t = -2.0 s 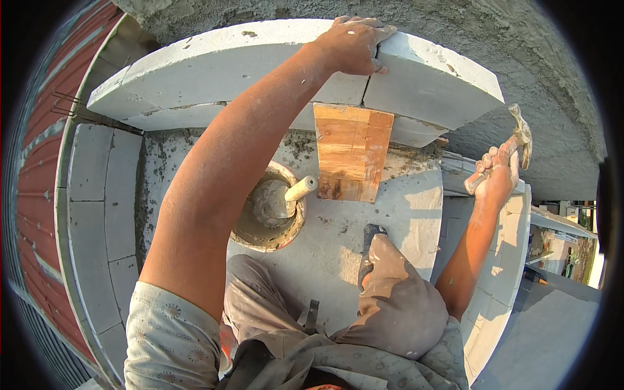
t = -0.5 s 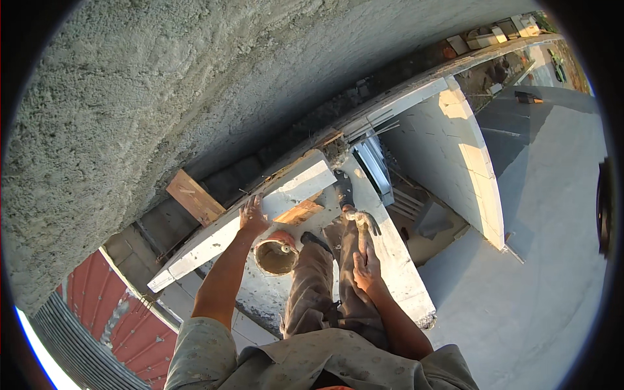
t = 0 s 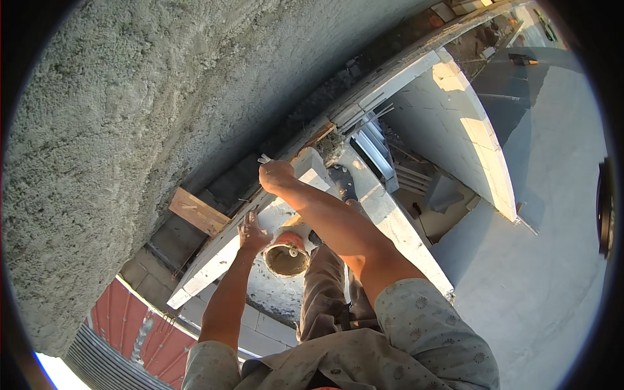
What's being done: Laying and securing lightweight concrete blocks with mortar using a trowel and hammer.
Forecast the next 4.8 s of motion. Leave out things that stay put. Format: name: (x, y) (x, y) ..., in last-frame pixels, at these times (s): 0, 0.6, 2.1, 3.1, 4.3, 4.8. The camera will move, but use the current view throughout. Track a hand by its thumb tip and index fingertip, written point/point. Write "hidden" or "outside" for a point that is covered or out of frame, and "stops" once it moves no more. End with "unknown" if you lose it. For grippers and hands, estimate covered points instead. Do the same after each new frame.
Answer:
claw hammer: (268, 163) (253, 166) (252, 260) (253, 201) (361, 161) (410, 192)
left hand: (267, 235)/(252, 212) (265, 235)/(250, 213) (242, 254)/(223, 238) (240, 253)/(226, 238) (245, 250)/(228, 233) (294, 263)/(277, 264)
right hand: (261, 177)/(262, 175) (254, 182)/(255, 181) (272, 263)/(265, 254) (260, 206)/(269, 198) (359, 168)/(360, 166) (400, 191)/(403, 194)

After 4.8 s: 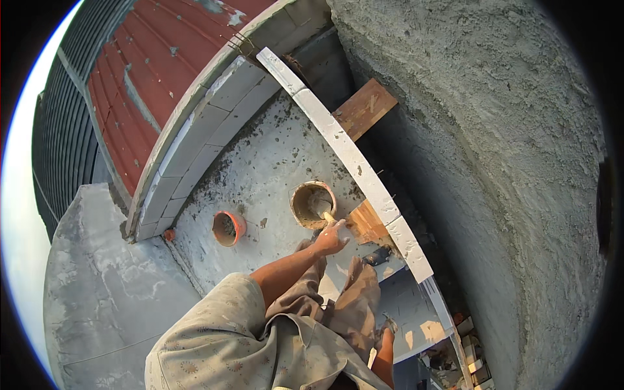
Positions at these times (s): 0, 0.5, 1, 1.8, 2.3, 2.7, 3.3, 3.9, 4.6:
claw hammer: (387, 330) (383, 280) (357, 253) hidden hidden hidden hidden hidden hidden
wooden-handled trowel: (325, 211) (325, 211) (325, 211) (327, 213) (297, 226) (197, 202) (185, 145) (175, 129) (211, 88)
orange mortar bucket: (228, 228) (228, 228) (228, 228) (228, 228) (226, 224) (204, 216) (158, 156) (170, 134) (183, 131)
left hand: (348, 243)/(343, 221) (304, 270)/(303, 266) (263, 255)/(263, 255) (249, 245)/(253, 252) (230, 239)/(233, 240) (208, 222)/(209, 220) (166, 159)/(168, 157) (174, 145)/(174, 144) (188, 155)/(189, 161)
right hand: (388, 323)/(384, 324) (383, 294)/(382, 298) (358, 257)/(361, 261) (365, 235)/(372, 233) (344, 248)/(350, 247) (245, 224)/(251, 213) (205, 158)/(210, 150) (196, 134)/(204, 129) (230, 82)/(235, 85)

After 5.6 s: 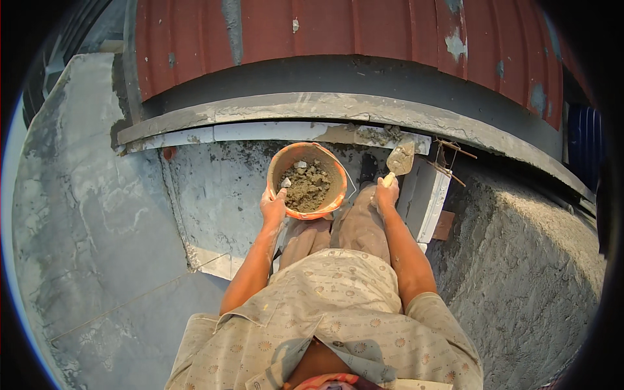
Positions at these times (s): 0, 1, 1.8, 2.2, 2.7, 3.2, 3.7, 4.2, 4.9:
wooden-handled trowel: (399, 163) (273, 203) (375, 164) (370, 152) (380, 152) (340, 155) (337, 141) (303, 155) (303, 156)
orange mortar bucket: (306, 180) (259, 182) (280, 172) (266, 177) (268, 180) (266, 190) (259, 202) (270, 185) (271, 197)
left hand: (282, 190)/(276, 181) (242, 160)/(243, 149) (255, 167)/(252, 156) (243, 175)/(239, 165) (242, 183)/(239, 173) (242, 196)/(238, 184) (238, 211)/(233, 198) (250, 179)/(247, 168) (250, 209)/(246, 207)
right hand: (378, 180)/(391, 176) (297, 221)/(292, 205) (377, 192)/(377, 195) (355, 166)/(361, 168) (355, 169)/(368, 166) (310, 166)/(317, 166) (338, 164)/(344, 160) (329, 174)/(326, 166) (322, 151)/(329, 159)

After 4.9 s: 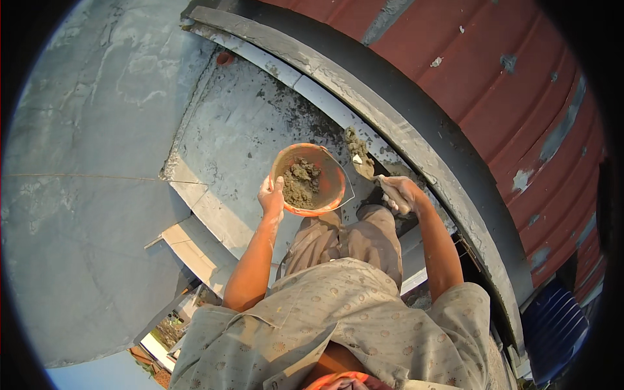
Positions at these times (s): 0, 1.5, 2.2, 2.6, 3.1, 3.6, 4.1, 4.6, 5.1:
wooden-handled trowel: (366, 170) (387, 185) (383, 168) (393, 180) (399, 188) (414, 218) (367, 176) (325, 181) (415, 218)
orange mortar bucket: (308, 179) (357, 193) (312, 206) (303, 207) (328, 196) (329, 182) (322, 161) (344, 166) (336, 174)
left hand: (281, 177)/(276, 170) (356, 176)/(357, 160) (287, 198)/(284, 189) (276, 200)/(273, 191) (304, 188)/(302, 179) (299, 181)/(306, 166) (293, 154)/(313, 137) (304, 157)/(326, 133) (306, 176)/(311, 156)
right hand: (385, 179)/(384, 188) (401, 204)/(402, 196) (395, 183)/(394, 192) (403, 195)/(398, 201) (402, 206)/(397, 213) (397, 219)/(398, 223) (359, 212)/(368, 207) (320, 214)/(322, 206) (411, 233)/(402, 230)

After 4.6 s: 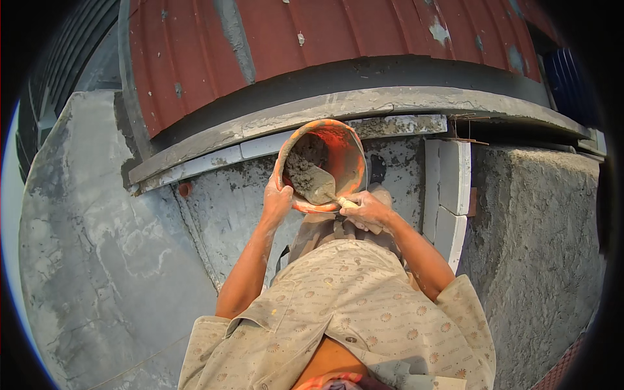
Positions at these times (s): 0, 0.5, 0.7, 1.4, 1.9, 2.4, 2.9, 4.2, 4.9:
wooden-handled trowel: (322, 189) (409, 143) (415, 144) (362, 156) (315, 178) (322, 203) (348, 141) (419, 146) (360, 146)
orange mortar bucket: (321, 166) (329, 178) (329, 179) (330, 174) (306, 163) (309, 186) (316, 211) (313, 206) (298, 200)
left hand: (290, 189)/(286, 160) (310, 202)/(300, 185) (314, 204)/(302, 188) (302, 193)/(296, 171) (282, 182)/(277, 163) (294, 209)/(282, 189) (315, 237)/(304, 232) (302, 234)/(291, 225) (284, 228)/(273, 218)
right hand: (342, 213)/(339, 207) (418, 155)/(411, 161) (419, 166)/(416, 170) (384, 184)/(386, 176) (349, 188)/(341, 176) (350, 217)/(349, 213) (372, 139)/(373, 147) (433, 154)/(438, 164) (359, 172)/(366, 166)

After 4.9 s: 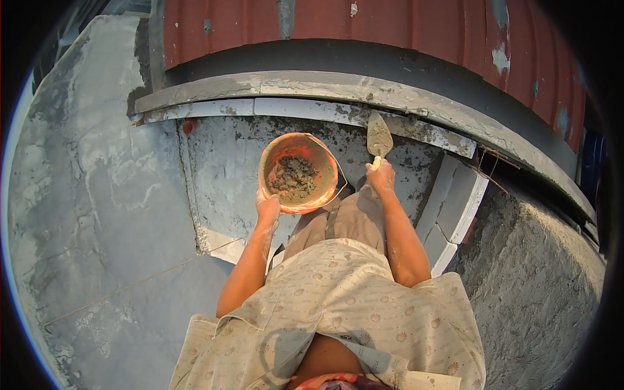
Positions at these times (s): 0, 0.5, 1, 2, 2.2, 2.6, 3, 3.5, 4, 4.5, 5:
wooden-handled trowel: (379, 140) (327, 140) (338, 181) (391, 159) (335, 151) (321, 96) (349, 163) (408, 170) (455, 170) (408, 147) (370, 136)
orange mortar bucket: (298, 174) (283, 150) (314, 179) (332, 163) (331, 142) (290, 131) (342, 144) (352, 150) (324, 159) (303, 173) (295, 185)
left hand: (275, 198)/(267, 183) (269, 183)/(267, 152) (298, 207)/(291, 193) (307, 183)/(299, 166) (302, 164)/(300, 141) (272, 158)/(263, 129) (307, 171)/(308, 138) (326, 165)/(322, 145) (296, 175)/(292, 155) (279, 189)/(275, 173) (276, 206)/(268, 191)
right hand: (369, 166)/(379, 162) (351, 165)/(347, 152) (372, 193)/(370, 194) (414, 182)/(416, 185) (363, 175)/(357, 167) (354, 136)/(348, 121) (374, 185)/(376, 185) (424, 197)/(418, 198) (443, 180)/(441, 182) (393, 162)/(395, 164) (359, 163)/(367, 159)

